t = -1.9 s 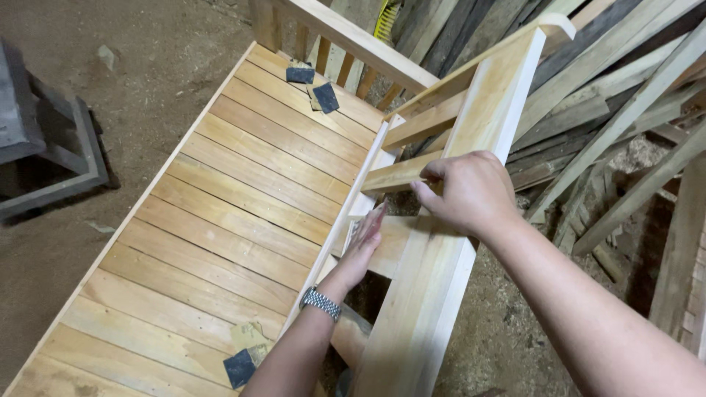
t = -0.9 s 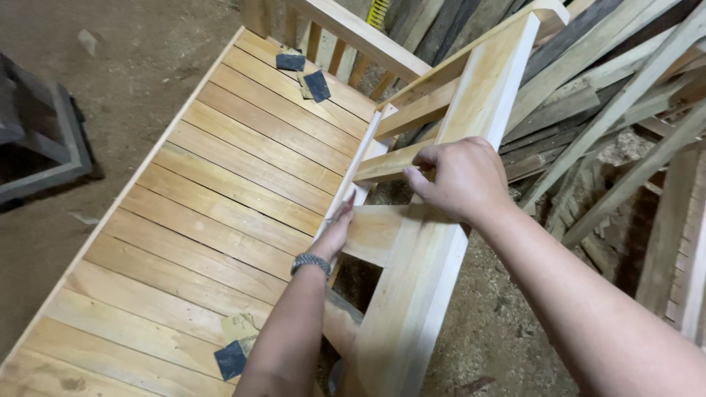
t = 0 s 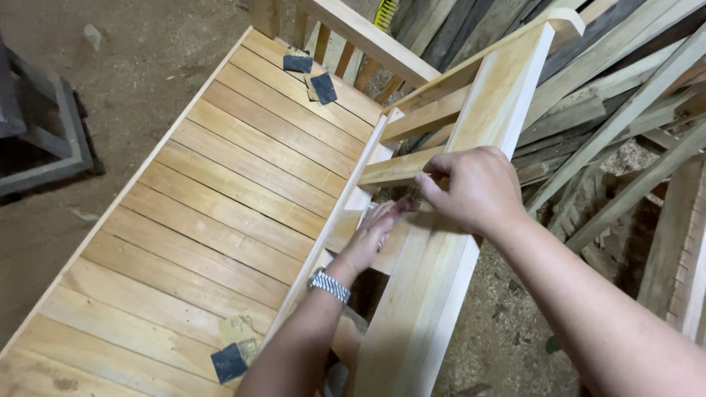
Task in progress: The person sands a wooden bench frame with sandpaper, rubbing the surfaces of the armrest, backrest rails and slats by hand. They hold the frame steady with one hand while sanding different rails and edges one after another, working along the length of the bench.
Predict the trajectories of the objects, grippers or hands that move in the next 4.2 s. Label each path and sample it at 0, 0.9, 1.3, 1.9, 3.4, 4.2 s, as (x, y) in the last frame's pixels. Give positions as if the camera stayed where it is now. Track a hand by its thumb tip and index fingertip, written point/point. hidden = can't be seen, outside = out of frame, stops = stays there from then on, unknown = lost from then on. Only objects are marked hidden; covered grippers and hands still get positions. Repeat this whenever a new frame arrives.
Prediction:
folded sandpaper sheet with printed backing: (377, 216) (383, 241) (374, 254) (374, 256) (353, 235) (343, 247)
left hand: (388, 220)/(403, 207) (400, 252)/(403, 221) (391, 266)/(396, 231) (382, 279)/(391, 245) (371, 232)/(376, 216) (366, 239)/(363, 218)

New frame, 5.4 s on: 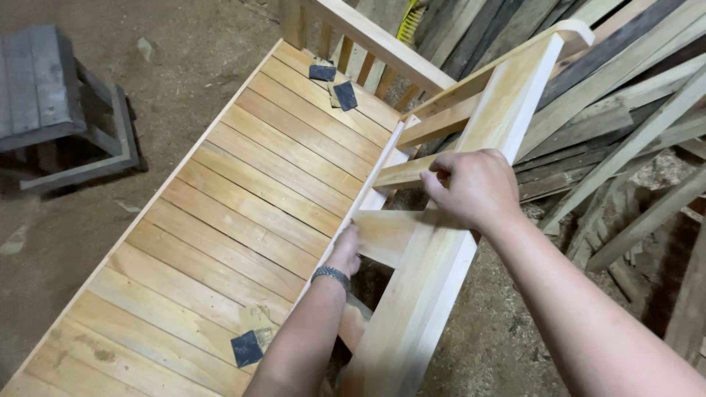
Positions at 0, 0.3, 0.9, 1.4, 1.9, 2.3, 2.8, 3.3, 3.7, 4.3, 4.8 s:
folded sandpaper sheet with printed backing: (351, 233) (362, 235) (357, 233) (363, 232) (364, 229) (372, 232) (374, 240) (383, 238) (385, 251) (387, 275) (379, 292)
left hand: (359, 224)/(364, 217) (371, 226)/(381, 222) (368, 231)/(372, 221) (375, 226)/(371, 219) (380, 219)/(382, 220) (390, 223)/(384, 217) (395, 234)/(399, 215) (396, 254)/(408, 231) (397, 273)/(411, 253) (406, 300)/(414, 260) (400, 319)/(410, 278)
right hand: (424, 174)/(438, 176) (424, 176)/(436, 174) (422, 176)/(433, 175) (420, 172)/(432, 171) (422, 173)/(431, 168) (426, 169)/(436, 170) (425, 171)/(436, 174) (425, 176)/(437, 176) (425, 170)/(435, 170) (430, 159)/(436, 161) (438, 186)/(446, 157)

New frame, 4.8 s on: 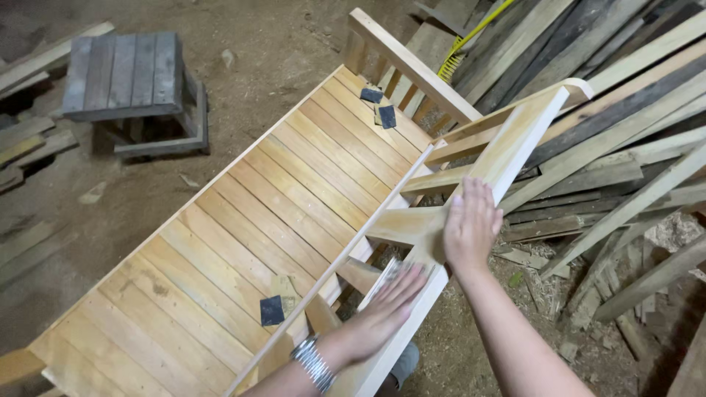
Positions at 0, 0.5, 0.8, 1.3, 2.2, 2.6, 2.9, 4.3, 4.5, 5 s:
folded sandpaper sheet with printed backing: (394, 280) (386, 290) (413, 253) (447, 243) (393, 257) hidden hidden (382, 283) (376, 292) (382, 267)
left hand: (409, 303)/(422, 275) (416, 308)/(425, 275) (443, 263)/(447, 233) (458, 231)/(460, 206) (435, 265)/(433, 227) (432, 243)/(426, 207) (440, 215)/(430, 185) (420, 290)/(427, 254) (412, 297)/(418, 262) (395, 275)/(398, 256)
right hand: (457, 200)/(467, 179) (481, 196)/(502, 181) (482, 215)/(498, 202) (494, 221)/(488, 207) (462, 217)/(440, 209) (447, 217)/(444, 203) (441, 210)/(437, 196) (463, 219)/(485, 200) (464, 218)/(486, 200) (413, 225)/(412, 214)

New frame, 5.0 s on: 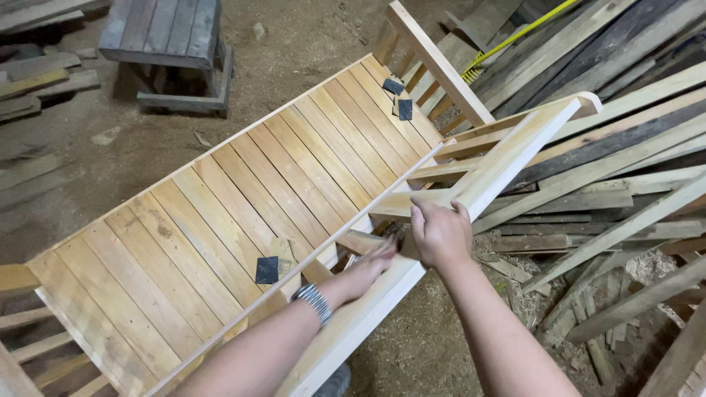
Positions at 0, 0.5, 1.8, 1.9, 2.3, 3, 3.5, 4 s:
left hand: (389, 259)/(393, 243) (400, 251)/(409, 243) (386, 252)/(398, 242) (386, 260)/(398, 244) (389, 256)/(400, 237) (396, 254)/(405, 255) (382, 251)/(396, 246) (375, 250)/(390, 239)

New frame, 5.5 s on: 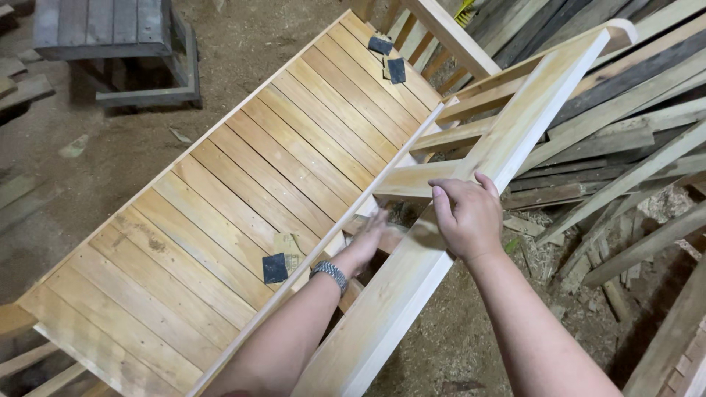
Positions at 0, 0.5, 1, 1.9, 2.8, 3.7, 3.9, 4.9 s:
folded sandpaper sheet with printed backing: (373, 225) (375, 219) (387, 218) (382, 216) (381, 223) (371, 229) (357, 226) (352, 226)
left hand: (387, 223)/(388, 211) (388, 213)/(390, 213) (399, 212)/(408, 210) (394, 212)/(404, 210) (393, 224)/(397, 213) (386, 230)/(389, 214) (382, 227)/(383, 212) (376, 222)/(380, 213)

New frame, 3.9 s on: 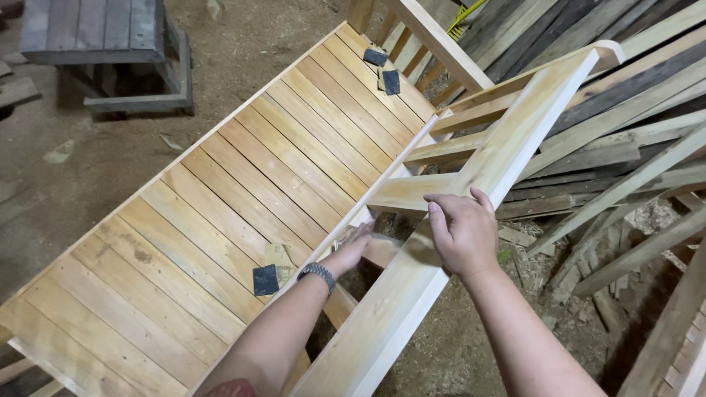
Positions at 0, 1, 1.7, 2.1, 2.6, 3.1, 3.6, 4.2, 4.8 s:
folded sandpaper sheet with printed backing: (350, 236) (345, 236) (334, 241) (333, 241) (338, 243) (343, 247) (346, 239) (349, 251) (343, 240)
left hand: (375, 237)/(377, 222) (369, 232)/(373, 223) (361, 232)/(368, 231) (363, 234)/(371, 234) (354, 241)/(359, 228) (367, 240)/(368, 229) (362, 230)/(363, 225) (362, 234)/(360, 230) (359, 231)/(346, 222)
right hand: (434, 203)/(428, 200) (440, 209)/(431, 205) (438, 219)/(429, 212) (439, 216)/(431, 209) stops

